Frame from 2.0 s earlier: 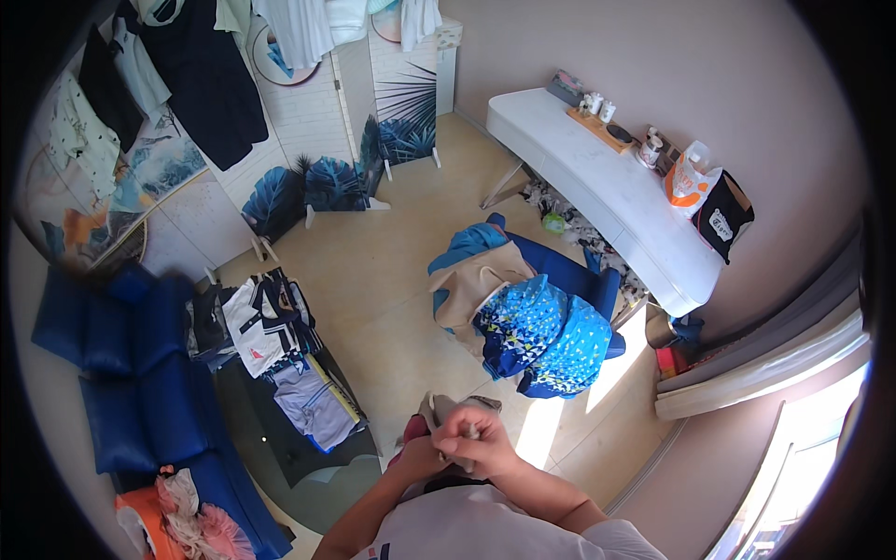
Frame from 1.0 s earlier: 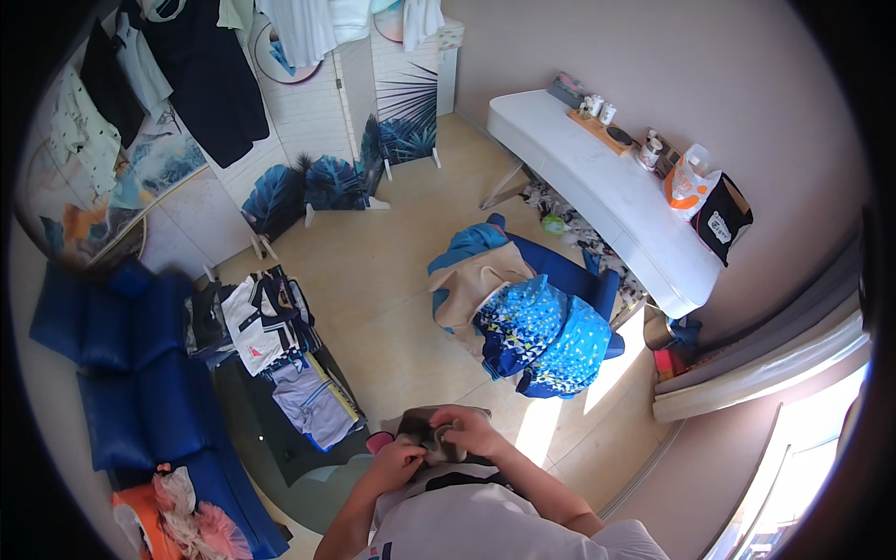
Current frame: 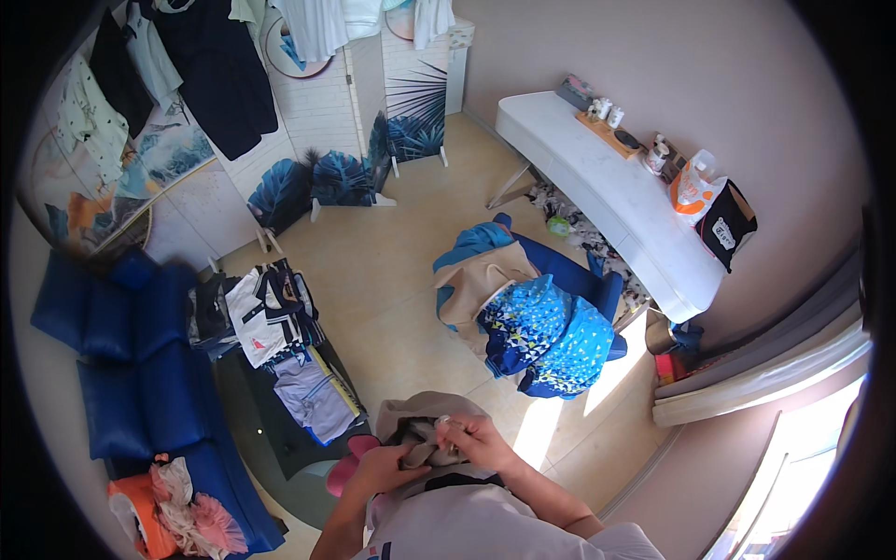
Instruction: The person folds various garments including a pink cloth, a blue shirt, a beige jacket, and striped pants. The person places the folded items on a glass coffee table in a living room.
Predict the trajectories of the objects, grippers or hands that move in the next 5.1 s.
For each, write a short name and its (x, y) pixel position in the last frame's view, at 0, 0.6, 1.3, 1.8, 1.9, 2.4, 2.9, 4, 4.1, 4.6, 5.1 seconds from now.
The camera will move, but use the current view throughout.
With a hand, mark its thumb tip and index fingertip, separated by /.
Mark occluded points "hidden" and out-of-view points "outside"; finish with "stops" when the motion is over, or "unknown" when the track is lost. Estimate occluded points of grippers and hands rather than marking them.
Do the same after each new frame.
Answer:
beige buttoned jacket: (424, 427) (428, 430) (420, 431) (432, 426) (433, 428) (430, 432) (438, 429) (414, 400) (424, 384) (545, 258) (489, 302)
pink cloth: (350, 465) (370, 449) (338, 462) (373, 427) (376, 429) (361, 416) (345, 441) (352, 450) (358, 446) (405, 435) (393, 454)
left hand: (422, 472)/(417, 456) (419, 461)/(411, 455) (411, 468)/(401, 455) (420, 447)/(422, 429) (416, 447)/(418, 434) (398, 435)/(402, 431) (346, 408)/(352, 397) (382, 416)/(385, 420) (380, 407)/(384, 412) (408, 400)/(405, 392) (385, 426)/(383, 422)
right hand: (443, 429)/(440, 440) (428, 459)/(426, 444) (449, 417)/(444, 418) (427, 435)/(417, 435) (434, 431)/(422, 432) (463, 418)/(451, 422) (520, 406)/(507, 407) (474, 366)/(460, 375) (488, 349)/(477, 358) (675, 189)/(678, 187) (509, 291)/(512, 275)

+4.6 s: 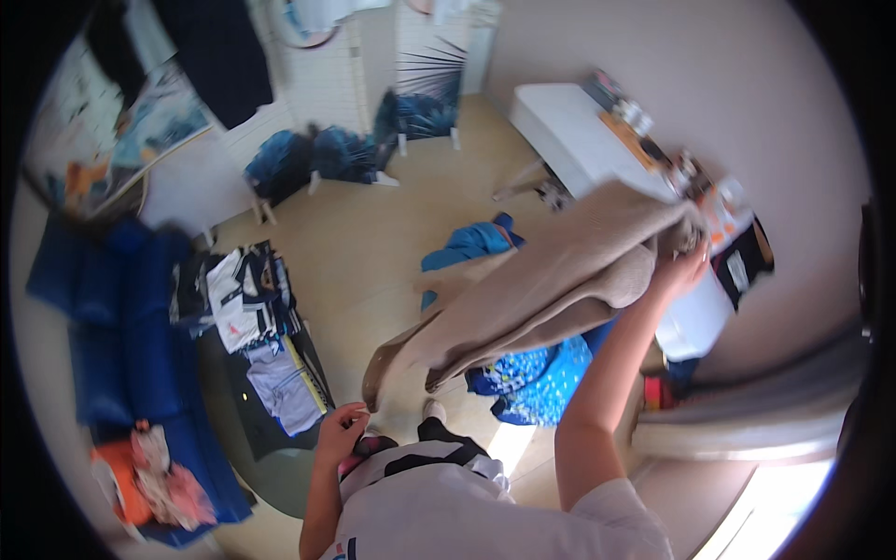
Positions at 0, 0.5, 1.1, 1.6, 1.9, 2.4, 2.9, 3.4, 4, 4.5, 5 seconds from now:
beige buttoned jacket: (539, 280) (472, 315) (483, 321) stops
gray and blue zip jacket: (286, 388) (286, 388) (292, 389) (300, 392) (286, 384) (277, 312) (305, 306) (319, 323) (321, 334) (289, 349) (293, 358)
pink cloth: (358, 454) (348, 467) (320, 439) (321, 441) (314, 426) (253, 374) (263, 354) (283, 366) (283, 362) (259, 370) (242, 354)
left hand: (365, 420)/(365, 410) (342, 439)/(341, 433) (302, 414)/(299, 411) (304, 409)/(298, 408) (307, 395)/(310, 398) (296, 351)/(284, 346) (310, 342)/(301, 327) (305, 340)/(309, 342) (309, 340)/(311, 349) (229, 315)/(234, 332) (200, 302)/(209, 309)
right hand: (702, 240)/(705, 235) (490, 318)/(496, 301) (433, 367)/(432, 366) (437, 362)/(435, 360) (418, 338)/(414, 335) (283, 344)/(298, 345) (303, 332)/(317, 340) (310, 341)/(324, 355) (309, 345)/(320, 363) (345, 370)/(352, 369) (420, 385)/(426, 384)

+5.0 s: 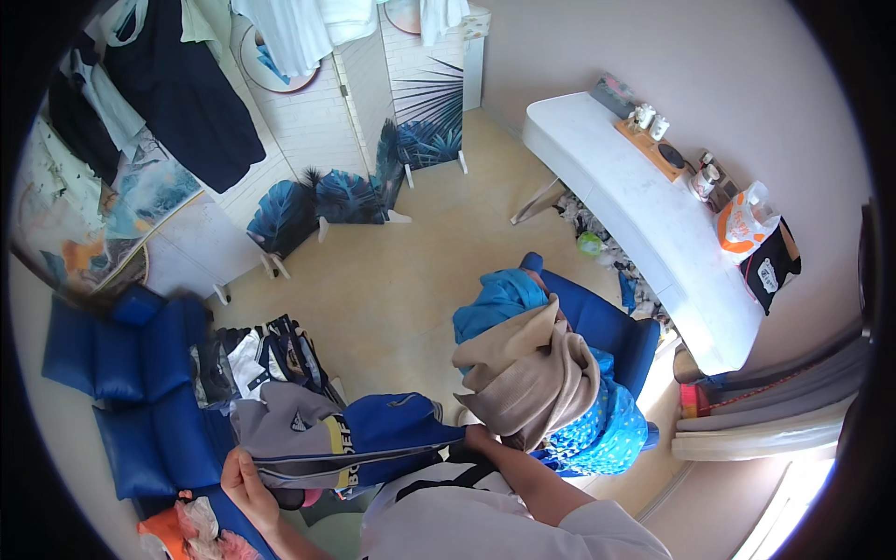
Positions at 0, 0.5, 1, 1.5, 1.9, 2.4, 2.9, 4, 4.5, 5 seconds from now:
gray and blue zip jacket: (336, 441) (336, 447) (387, 428) (522, 305) stops
light blue pants: (306, 441) (306, 441) (306, 441) (306, 441) (306, 441) (306, 441) (289, 459) (442, 337) (349, 411) (274, 366)
dark charcoal pants: hidden hidden hidden hidden hidden hidden hidden (441, 394) (403, 429) (408, 482)
gray pants: hidden hidden hidden hidden hidden hidden (385, 483) (363, 455) (364, 458) (369, 449)
pink cloth: (301, 497) (252, 424) (363, 449) (384, 436) (346, 493) (391, 515) (393, 497) (366, 510) (383, 510) (376, 504)
left hand: (242, 455)/(252, 455) (193, 469)/(221, 473) (399, 508)/(399, 493) (417, 462)/(417, 440) (383, 480)/(373, 476) (379, 494)/(377, 499) (362, 487)/(359, 492) (369, 488)/(362, 492) (373, 489)/(371, 491) (379, 484)/(382, 489)
right hand: (467, 441)/(472, 438) (460, 442)/(464, 436) (388, 408)/(381, 380) (638, 280)/(621, 265) (601, 362)/(613, 366) (521, 323)/(527, 310) (425, 435)/(425, 429) (495, 375)/(498, 359) (428, 419)/(414, 405) (379, 468)/(401, 466)

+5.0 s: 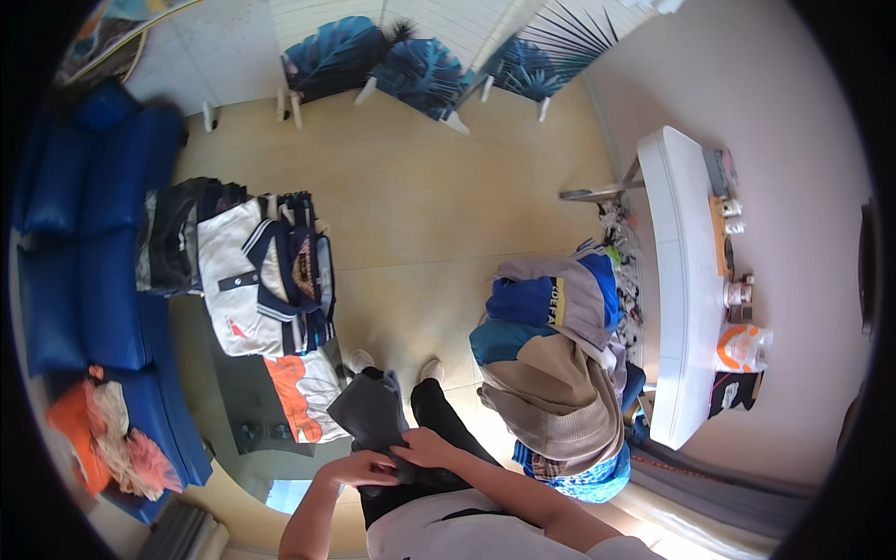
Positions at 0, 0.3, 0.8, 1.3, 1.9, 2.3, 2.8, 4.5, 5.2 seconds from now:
light blue pants: (393, 388) (442, 367) (450, 412) (457, 451) (564, 521) (577, 528) hidden hidden outside
dark charcoal pants: (420, 473) (428, 439) (442, 470) (446, 495) hidden hidden hidden hidden (505, 555)
gray pants: (370, 413) (404, 398) (432, 407) (417, 443) hidden hidden hidden hidden (523, 523)
cream and orange pants: (308, 395) (308, 397) (312, 398) (312, 397) (488, 499) (481, 499) (475, 493) (473, 521) (392, 462)
pink cloth: (329, 450) (324, 445) (322, 454) (308, 458) (511, 552) outside outside outside outside
left hand: (388, 472)/(384, 472) (317, 427)/(299, 426) (304, 416)/(289, 420) (339, 445)/(331, 446) outside (513, 545)/(512, 531) (502, 543)/(496, 538) (500, 544)/(483, 534) outside
right hand: (389, 450)/(410, 448) (439, 441)/(454, 448) (449, 455)/(461, 461) (463, 489)/(476, 486) (514, 530)/(509, 522) (527, 539)/(528, 528) (523, 541)/(530, 528) outside (530, 545)/(525, 546)

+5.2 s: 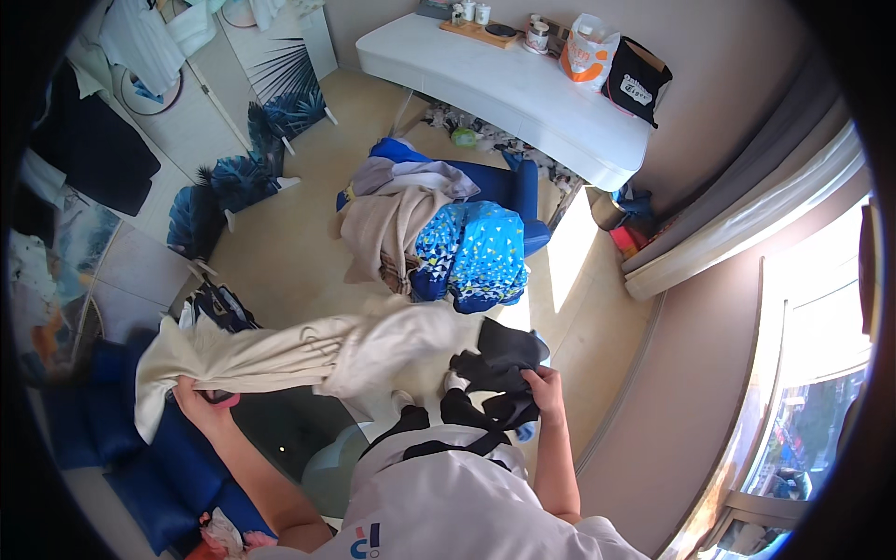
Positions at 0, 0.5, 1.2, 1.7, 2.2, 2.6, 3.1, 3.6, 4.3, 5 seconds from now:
light blue pants: (531, 385) (517, 370) (490, 339) (467, 390) (515, 395) (453, 417) (495, 374) (479, 388) (564, 317) (633, 247)
dark charcoal pants: (507, 403) (498, 423) (475, 410) (437, 399) (412, 364) (416, 384) (404, 374) (401, 377) (498, 358) (608, 209)
gray pants: (497, 357) (473, 353) (387, 361) (403, 393) (346, 393) (324, 375) (334, 380) (336, 382) (369, 343) (459, 278)
cream and orange pants: (287, 357) (346, 361) (335, 380) (374, 383) (302, 400) (287, 397) (300, 399) (300, 399) (340, 359) (431, 300)
pink cloth: (221, 399) (384, 426) (376, 422) hidden hidden hidden hidden hidden hidden hidden
left hand: (186, 367)/(192, 364) (365, 396)/(366, 356) (364, 373)/(362, 352) (407, 401)/(406, 379) (345, 423)/(354, 395) (316, 402)/(321, 376) (329, 401)/(333, 379) (332, 404)/(337, 385) (380, 380)/(380, 355) (460, 291)/(437, 281)
right hand: (523, 373)/(523, 379) (548, 376)/(530, 358) (504, 381)/(503, 355) (489, 368)/(474, 361) (487, 407)/(476, 402) (461, 421)/(446, 401) (518, 383)/(510, 368) (520, 398)/(507, 391) (621, 370)/(602, 373) (665, 173)/(659, 181)

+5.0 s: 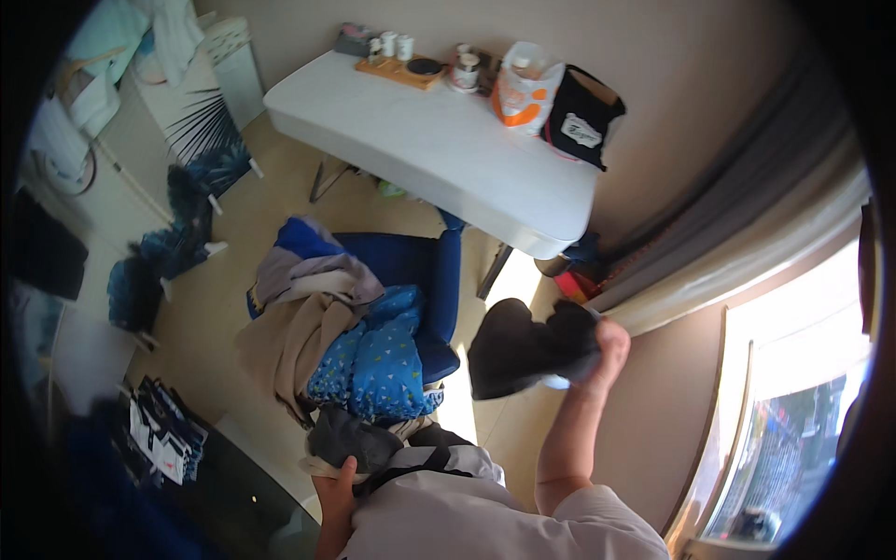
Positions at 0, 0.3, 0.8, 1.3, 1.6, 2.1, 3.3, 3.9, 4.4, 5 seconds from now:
light blue pants: (557, 381) (470, 300) (434, 299) (434, 299) (434, 299) hidden hidden hidden hidden hidden
dark charcoal pants: (525, 347) (404, 293) (388, 305) (388, 305) (388, 305) hidden hidden hidden hidden hidden
gray pants: (350, 438) (346, 444) (384, 419) (557, 359) (609, 270) (376, 284) hidden hidden hidden hidden
cream and orange pants: (323, 466) (324, 480) (363, 450) (501, 404) (585, 320) hidden hidden hidden hidden hidden
white polo shirt with navy collar: (161, 435) (161, 435) (161, 435) (161, 435) (161, 435) (161, 435) (169, 439) (131, 429) (95, 372) (120, 329)
pink cloth: hidden hidden (341, 471) (347, 461) (350, 456) (284, 484) (153, 487) (138, 469) (98, 403) (113, 366)
left hand: (349, 459)/(330, 439) (352, 474)/(327, 458) (409, 450)/(405, 433) (473, 457)/(469, 428) (425, 468)/(423, 438) (337, 487)/(333, 460) (151, 474)/(152, 471) (135, 450)/(133, 449) (106, 388)/(99, 376) (127, 347)/(128, 348)
right hand: (601, 326)/(591, 333) (401, 261)/(395, 267) (416, 470)/(389, 430) (594, 390)/(570, 345) (626, 311)/(611, 268) (394, 308)/(394, 291) (173, 443)/(178, 427) (131, 409)/(132, 408) (107, 381)/(106, 382) (119, 342)/(117, 337)

